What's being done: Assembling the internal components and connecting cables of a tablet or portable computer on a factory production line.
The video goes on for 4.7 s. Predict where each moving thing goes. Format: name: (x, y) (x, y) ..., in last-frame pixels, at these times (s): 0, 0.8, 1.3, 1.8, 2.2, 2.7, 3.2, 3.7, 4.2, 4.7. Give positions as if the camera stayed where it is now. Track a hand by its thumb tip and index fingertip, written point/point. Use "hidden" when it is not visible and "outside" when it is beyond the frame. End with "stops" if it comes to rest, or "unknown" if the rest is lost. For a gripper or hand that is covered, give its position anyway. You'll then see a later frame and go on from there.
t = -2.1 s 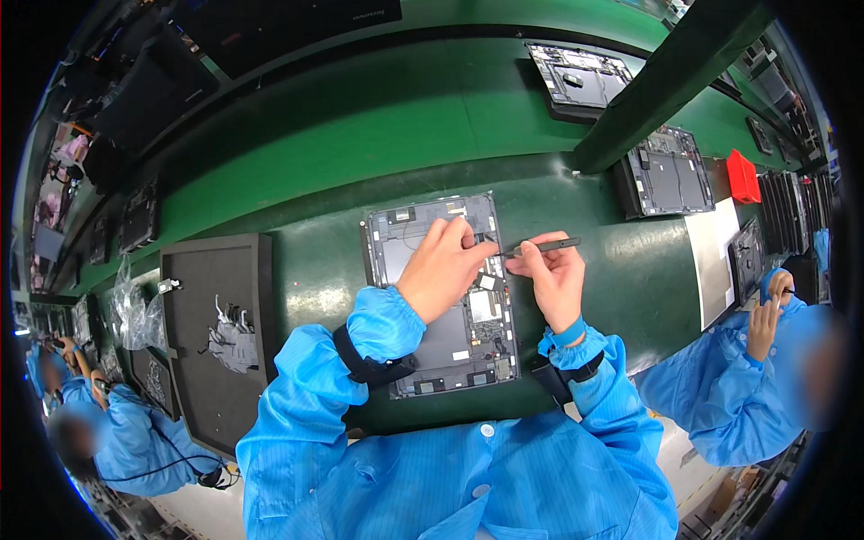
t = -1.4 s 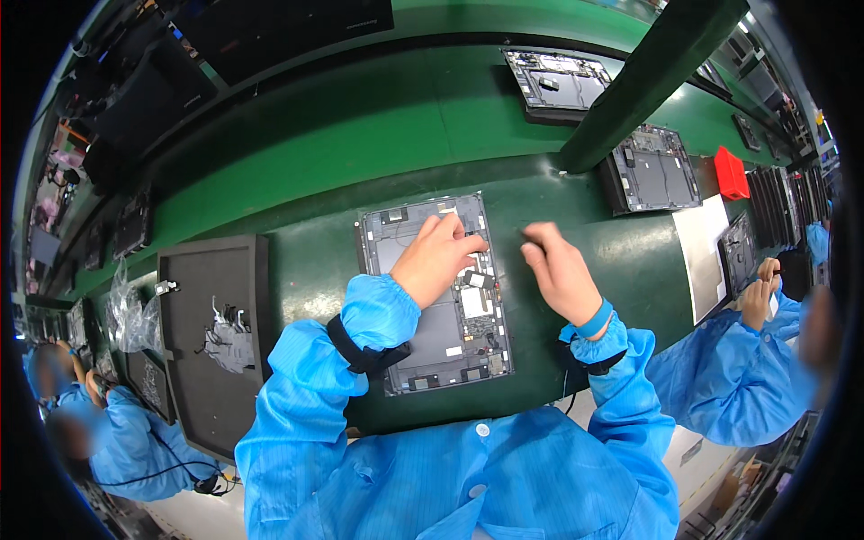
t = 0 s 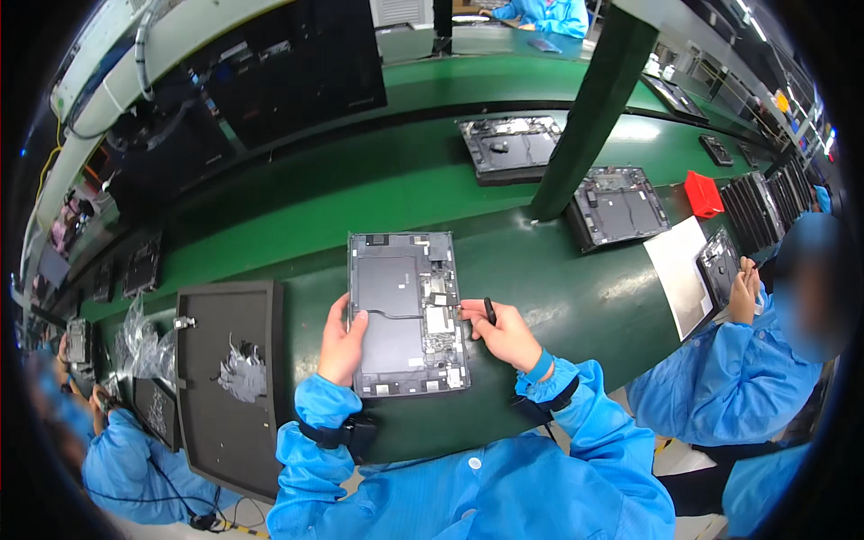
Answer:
open tablet chassis: (405, 313) (284, 209) stops
open tablet chassis: (512, 144) (512, 144) (505, 143) (449, 132) (424, 309) (420, 321) stops
black tweezers: (490, 312) (496, 353) (507, 349) (521, 343) (551, 329) (519, 351) (487, 364) (492, 360) (484, 366) (477, 371)
left hand: (360, 309)/(364, 298) (360, 217)/(359, 208) (469, 165)/(453, 163) (381, 150)/(376, 149) (368, 235)/(373, 232) (460, 349)/(469, 340) (457, 361)/(460, 354) (460, 363)/(465, 350) (464, 373)/(464, 360) (462, 395)/(464, 373)
right hand: (475, 317)/(462, 304) (484, 356)/(481, 348) (494, 352)/(491, 348) (503, 346)/(496, 344) (532, 325)/(525, 328) (506, 351)/(504, 343) (482, 367)/(476, 354) (486, 364)/(482, 351) (483, 369)/(480, 357) (488, 372)/(478, 362)

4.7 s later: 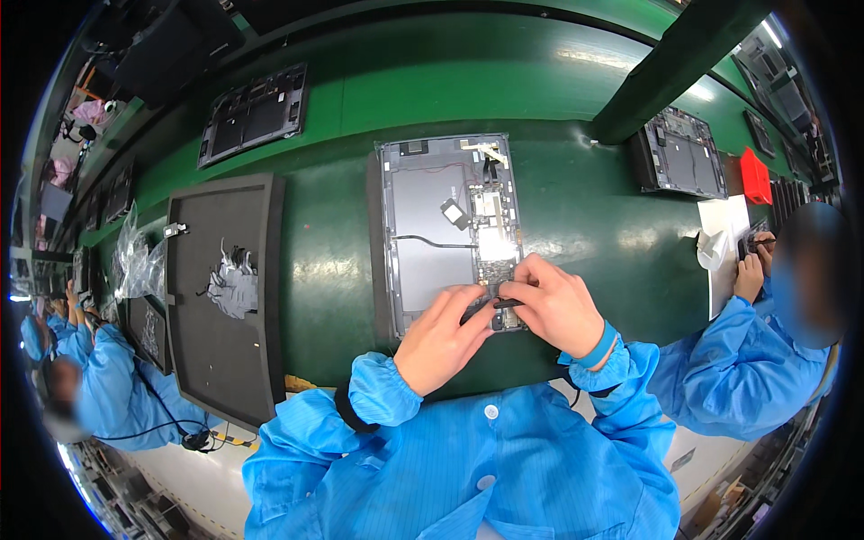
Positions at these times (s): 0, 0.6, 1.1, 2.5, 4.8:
black tweezers: (506, 304) (530, 294) (547, 293) (527, 292) (558, 245)
left hand: (485, 330)/(492, 305) (486, 333)/(496, 301) (481, 322)/(510, 291) (482, 323)/(499, 291) (261, 296)/(251, 287)
right hand: (518, 307)/(509, 294) (521, 295)/(517, 283) (535, 292)/(533, 278) (531, 300)/(530, 287) (551, 247)/(550, 234)

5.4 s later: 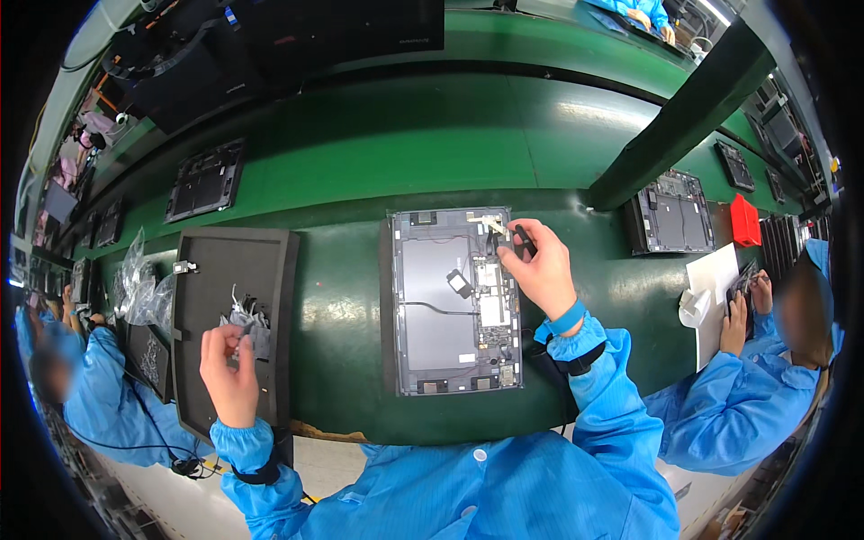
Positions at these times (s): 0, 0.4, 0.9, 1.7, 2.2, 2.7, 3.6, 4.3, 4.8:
black tweezers: (522, 240) (518, 246) (550, 243) (507, 255) (561, 259) (547, 262) stops
small gray part with cable: (238, 343) (422, 282) (479, 242) (462, 230) (484, 241) (485, 246) (484, 239) stops
left hand: (244, 342)/(240, 334) (424, 285)/(420, 259) (481, 225)/(488, 220) (458, 214)/(463, 204) (492, 224)/(492, 213) (487, 268)/(490, 260) (489, 276)/(490, 263) stops
right hand: (505, 250)/(513, 227) (503, 257)/(512, 226) (531, 241)/(522, 240) (502, 265)/(511, 242) (557, 252)/(547, 263) (531, 263)/(535, 254) (531, 259)/(534, 252) stops

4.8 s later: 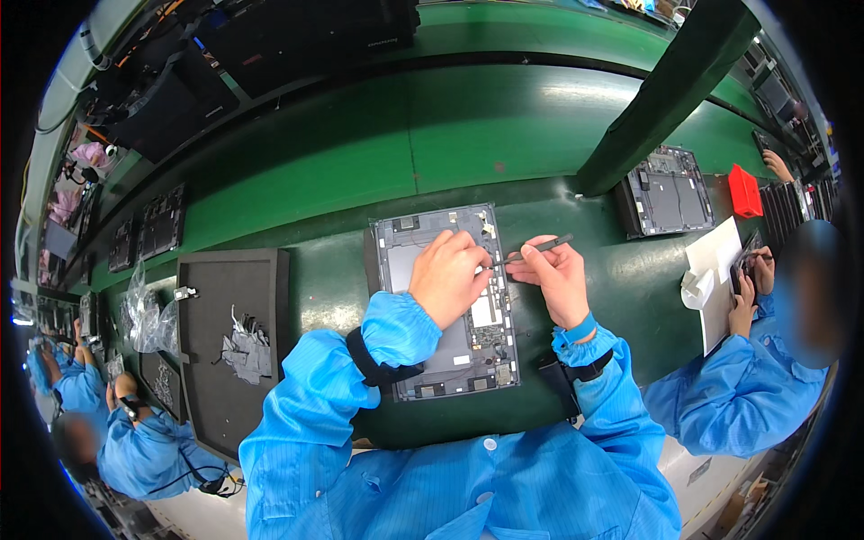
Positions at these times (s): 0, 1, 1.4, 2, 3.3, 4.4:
black tweezers: (536, 248) (540, 249) (539, 249) (538, 247) (538, 249) (510, 263)
right hand: (525, 248)/(525, 243) (526, 249)/(531, 240) (526, 248)/(531, 241) (526, 246)/(528, 241) (524, 247)/(529, 243) (521, 271)/(514, 260)

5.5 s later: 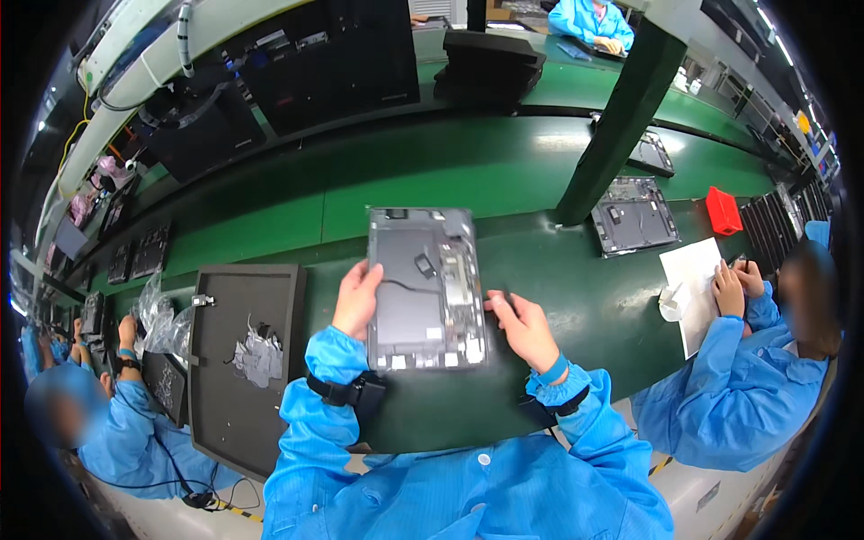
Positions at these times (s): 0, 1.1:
open tablet chassis: (425, 288) (362, 182)
black tweezers: (510, 305) (452, 256)
left hand: (376, 265)/(376, 260) (433, 254)/(446, 245)
right hand: (494, 301)/(490, 301) (438, 258)/(431, 263)

